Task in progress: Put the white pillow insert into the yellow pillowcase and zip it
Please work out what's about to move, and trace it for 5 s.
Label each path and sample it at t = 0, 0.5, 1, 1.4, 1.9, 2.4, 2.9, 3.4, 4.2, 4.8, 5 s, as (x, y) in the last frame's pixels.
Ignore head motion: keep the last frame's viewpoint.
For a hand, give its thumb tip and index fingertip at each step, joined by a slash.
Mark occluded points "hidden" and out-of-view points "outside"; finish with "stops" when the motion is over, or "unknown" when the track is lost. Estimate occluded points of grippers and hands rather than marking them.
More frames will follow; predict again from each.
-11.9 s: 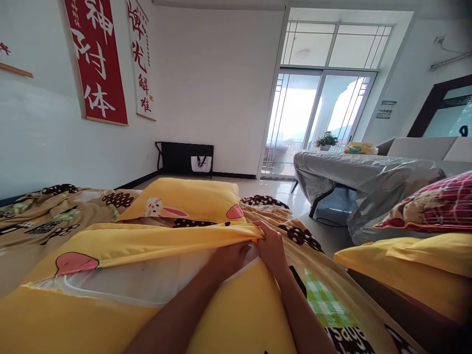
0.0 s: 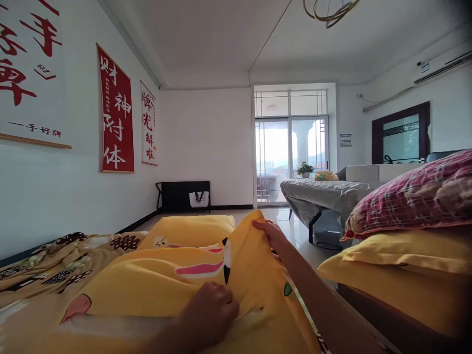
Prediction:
yellow rabbit-print pillowcase: (184, 290) (195, 283) (211, 276) (203, 276) (207, 280) (208, 279) (188, 280) (172, 289) (154, 280) (155, 305) (166, 293)
white pillow insert: (133, 326) (157, 321) (183, 315) (206, 309) (214, 306) hidden hidden hidden hidden outside (171, 351)
left hand: (225, 303)/(226, 307) (231, 205)/(226, 203) (246, 192)/(242, 198) (245, 190)/(238, 199) (246, 193)/(238, 200) (240, 201)/(240, 207) (216, 226)/(207, 239) (212, 211)/(207, 228) (195, 215)/(178, 220) (170, 221)/(155, 238) (172, 219)/(154, 240)
right hand: (248, 222)/(252, 224) (241, 198)/(244, 202) (258, 214)/(260, 220) (253, 223)/(249, 223) (273, 224)/(274, 236) (254, 207)/(253, 213) (247, 218)/(249, 219) (264, 202)/(263, 206) (257, 212)/(257, 218) (246, 197)/(247, 204) (245, 195)/(245, 198)

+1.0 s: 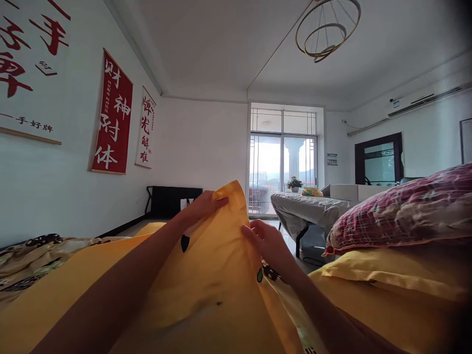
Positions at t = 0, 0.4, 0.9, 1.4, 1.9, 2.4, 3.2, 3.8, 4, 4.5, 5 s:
yellow rabbit-print pillowcase: (188, 285) (180, 285) (184, 290) (185, 288) (165, 290) (146, 298) (128, 288) (126, 315) (139, 303) (150, 299) (145, 271)
white pillow insert: (155, 326) (179, 320) (187, 317) hidden hidden hidden hidden outside outside outside hidden
left hand: (231, 202)/(226, 208) (229, 201)/(223, 208) (230, 204)/(223, 209) (223, 211)/(224, 217) (199, 234)/(189, 247) (195, 218)/(190, 235) (179, 222)/(161, 227) (154, 226)/(136, 244) (156, 225)/(135, 246) (215, 205)/(211, 212) (205, 189)/(205, 192)
right hand: (240, 224)/(243, 230) (235, 233)/(232, 233) (253, 235)/(254, 247) (237, 218)/(236, 223) (231, 228)/(233, 229) (247, 213)/(247, 217) (241, 223)/(242, 229) (231, 208)/(231, 214) (229, 205)/(230, 208) (237, 241)/(239, 229) (210, 265)/(210, 281)

